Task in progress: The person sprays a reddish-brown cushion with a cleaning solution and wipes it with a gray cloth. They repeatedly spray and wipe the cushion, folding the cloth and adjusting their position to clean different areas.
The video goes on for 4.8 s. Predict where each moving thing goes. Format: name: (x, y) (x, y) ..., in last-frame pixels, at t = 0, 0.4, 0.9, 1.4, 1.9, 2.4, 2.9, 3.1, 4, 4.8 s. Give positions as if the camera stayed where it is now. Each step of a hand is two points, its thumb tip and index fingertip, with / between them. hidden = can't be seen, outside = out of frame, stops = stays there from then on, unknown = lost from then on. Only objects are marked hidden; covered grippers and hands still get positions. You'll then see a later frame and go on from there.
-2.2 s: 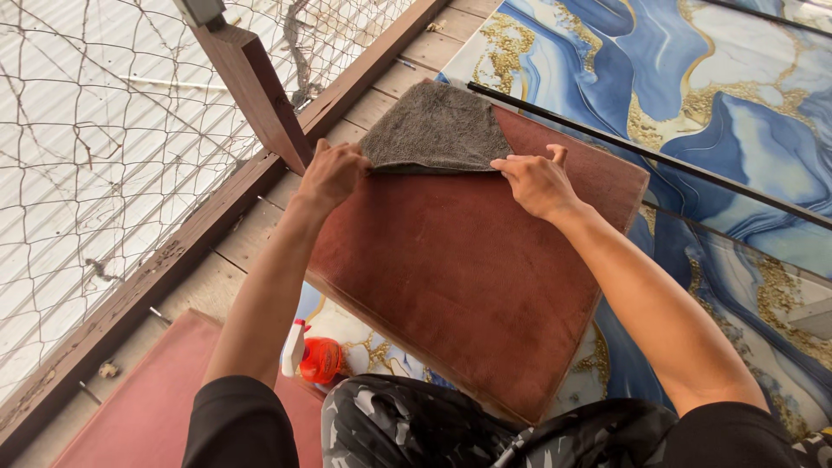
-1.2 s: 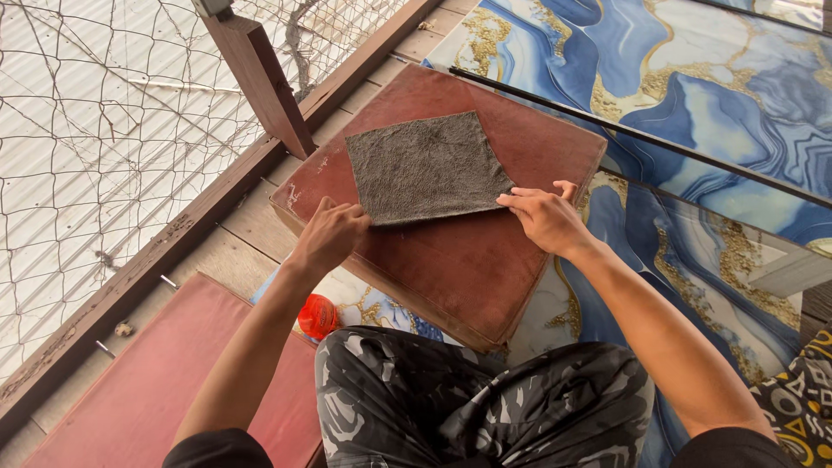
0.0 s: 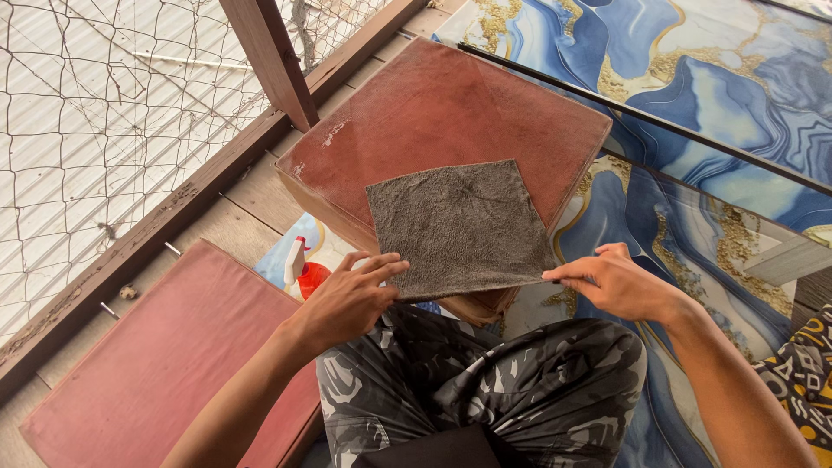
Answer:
gray cloth: (460, 230) (470, 280) (509, 376) (520, 29) (506, 86) (520, 102) (543, 130) (543, 139) (478, 215) (378, 288)
left hand: (387, 303)/(386, 302) (387, 362)/(392, 358) (386, 354)/(398, 355) (412, 2)/outside (461, 111)/(462, 114) (484, 147)/(484, 149) (492, 177)/(492, 175) (478, 184)/(479, 183) (376, 233)/(379, 233) (270, 279)/(267, 281)
right hand: (560, 286)/(541, 278) (586, 341)/(569, 331) (638, 353)/(618, 344) outside (581, 108)/(574, 105) (613, 126)/(606, 125) (629, 176)/(618, 176) (627, 199)/(612, 197) (520, 306)/(519, 309) (407, 393)/(405, 393)

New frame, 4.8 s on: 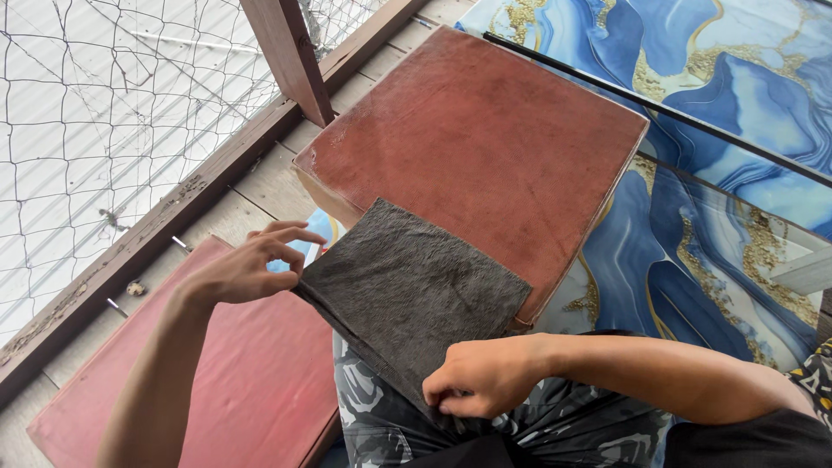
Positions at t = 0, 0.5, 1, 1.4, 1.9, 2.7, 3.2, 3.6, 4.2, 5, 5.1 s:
gray cloth: (410, 296) (353, 235) (305, 6) (369, 120) (365, 136) (360, 166) (377, 196) (432, 235) (563, 268) (509, 220) (510, 222)
left hand: (293, 284)/(289, 286) (217, 137)/(232, 154) (209, 27)/(207, 34) (288, 175)/(283, 171) (279, 196)/(281, 191) (282, 234)/(279, 229) (311, 268)/(311, 265) (384, 324)/(385, 315) (513, 374)/(517, 365) (293, 168)/(286, 162) (298, 167)/(310, 158)
right hand: (447, 413)/(443, 411) (462, 121)/(459, 134) (412, 11)/(415, 14) (423, 135)/(420, 139) (431, 159)/(429, 162) (445, 208)/(443, 211) (489, 245)/(485, 245) (557, 254)/(551, 248) (707, 188)/(696, 191) (612, 178)/(608, 179) (617, 196)/(614, 195)

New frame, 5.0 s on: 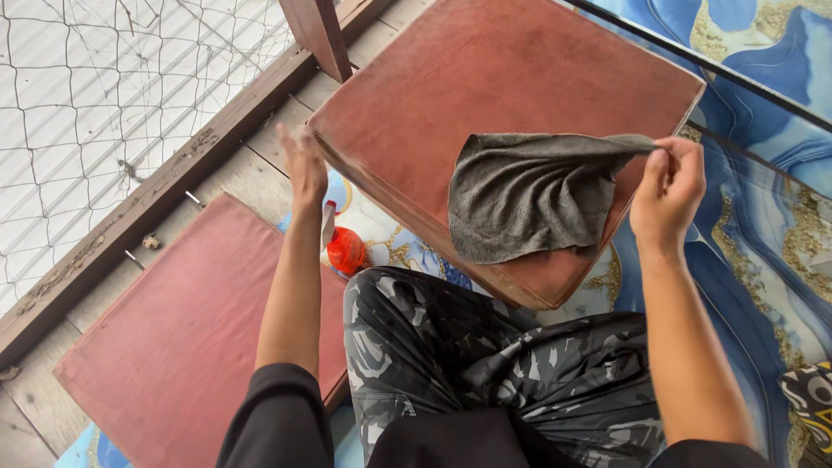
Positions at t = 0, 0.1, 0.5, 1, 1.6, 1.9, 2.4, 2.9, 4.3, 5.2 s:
gray cloth: (536, 192) (536, 194) (547, 185) (543, 188) (541, 189) (545, 189) (632, 199) outside (524, 262) (515, 129)
reddish-brown cushion: (507, 124) (507, 122) (515, 112) (512, 116) (520, 118) stops
left hand: (303, 125)/(297, 119) (309, 124)/(322, 115) (321, 113)/(334, 107) (323, 118)/(331, 117) (336, 110)/(324, 96) (469, 148)/(470, 113) (552, 195)/(535, 175) outside (416, 323)/(440, 315) (432, 92)/(453, 79)
right hand: (659, 150)/(655, 150) (662, 170)/(659, 169) (657, 167)/(657, 163) (649, 168)/(649, 165) (650, 172)/(648, 168) (653, 160)/(650, 156) outside outside (632, 356)/(627, 356) (667, 91)/(659, 84)

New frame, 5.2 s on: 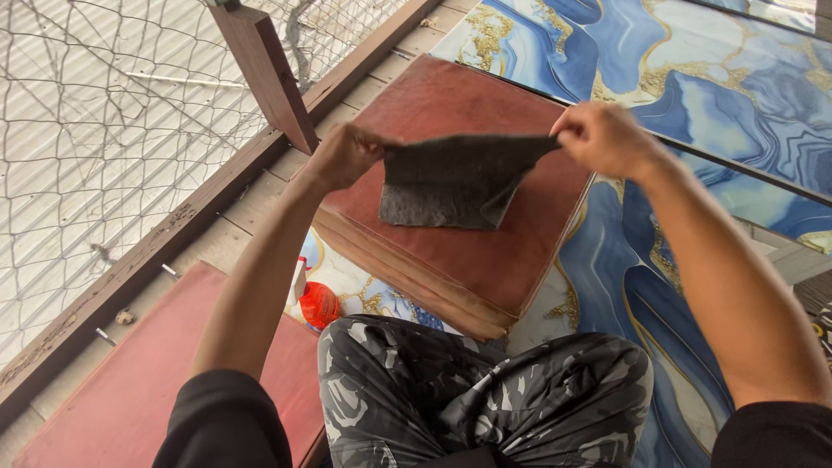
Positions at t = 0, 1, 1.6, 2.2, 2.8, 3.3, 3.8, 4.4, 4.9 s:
gray cloth: (452, 179) (501, 182) (565, 136) (416, 180) (382, 197) (557, 122) (508, 115) (316, 217) (483, 86)
left hand: (383, 155)/(399, 145) (315, 175)/(305, 159) (315, 175)/(307, 162) (290, 166)/(307, 163) (304, 168)/(308, 164) (308, 169)/(307, 163) (308, 175)/(308, 166) (280, 175)/(309, 169) (312, 179)/(312, 169)
right hand: (561, 143)/(556, 138) (479, 195)/(475, 165) (570, 138)/(575, 124) (357, 208)/(344, 195) (365, 221)/(347, 202) (561, 125)/(565, 115) (514, 105)/(521, 104) (308, 211)/(317, 197) (482, 85)/(496, 85)

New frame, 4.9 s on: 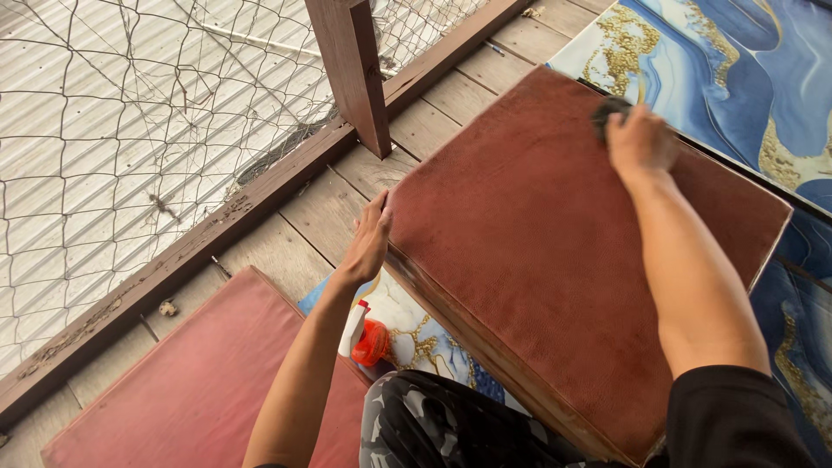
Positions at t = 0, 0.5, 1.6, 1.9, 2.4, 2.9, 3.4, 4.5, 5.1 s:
gray cloth: (610, 114) (481, 119) (620, 113) (716, 168) (704, 299) (507, 372) (372, 226) (314, 392) (290, 374)
reddish-brown cushion: (221, 396) (221, 396) (221, 396) (221, 396) (221, 396) (221, 396) (221, 396) (205, 431) (116, 443)
left hand: (384, 210)/(383, 189) (381, 213)/(383, 192) (405, 233)/(381, 197) (403, 230)/(378, 197) (403, 227)/(376, 195) (349, 201)/(381, 190) (338, 196)/(381, 193) outside outside
right hand: (610, 114)/(627, 115) (488, 103)/(497, 113) (629, 112)/(638, 111) (726, 164)/(737, 164) (717, 302)/(722, 301) (507, 366)/(518, 360) (374, 210)/(386, 208) (298, 381)/(326, 340) (285, 358)/(277, 334)

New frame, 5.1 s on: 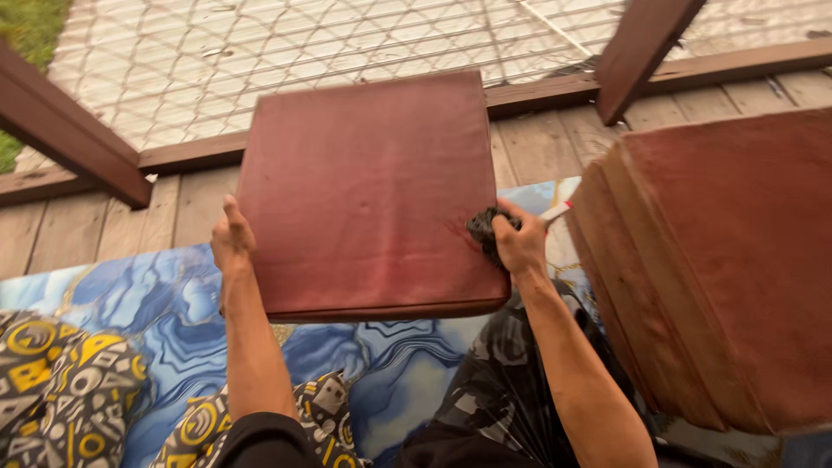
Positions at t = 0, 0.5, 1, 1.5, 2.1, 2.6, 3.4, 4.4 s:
gray cloth: (490, 233) outside outside outside outside outside (768, 271) (782, 51)
reddish-brown cushion: (370, 198) (798, 154) outside outside outside stops
orange spray bottle: (553, 216) (553, 216) (553, 216) (553, 216) (553, 216) (544, 251) (579, 208) (664, 14)
left hand: (229, 191)/(248, 221) (552, 6)/(528, 63) outside/(780, 66) (827, 38)/(762, 65) (564, 174)/(557, 146) (574, 235)/(571, 216) (623, 120)/(643, 112) outside
right hand: (500, 216)/(496, 199) outside outside outside outside outside (752, 223)/(785, 212) (762, 49)/(805, 49)

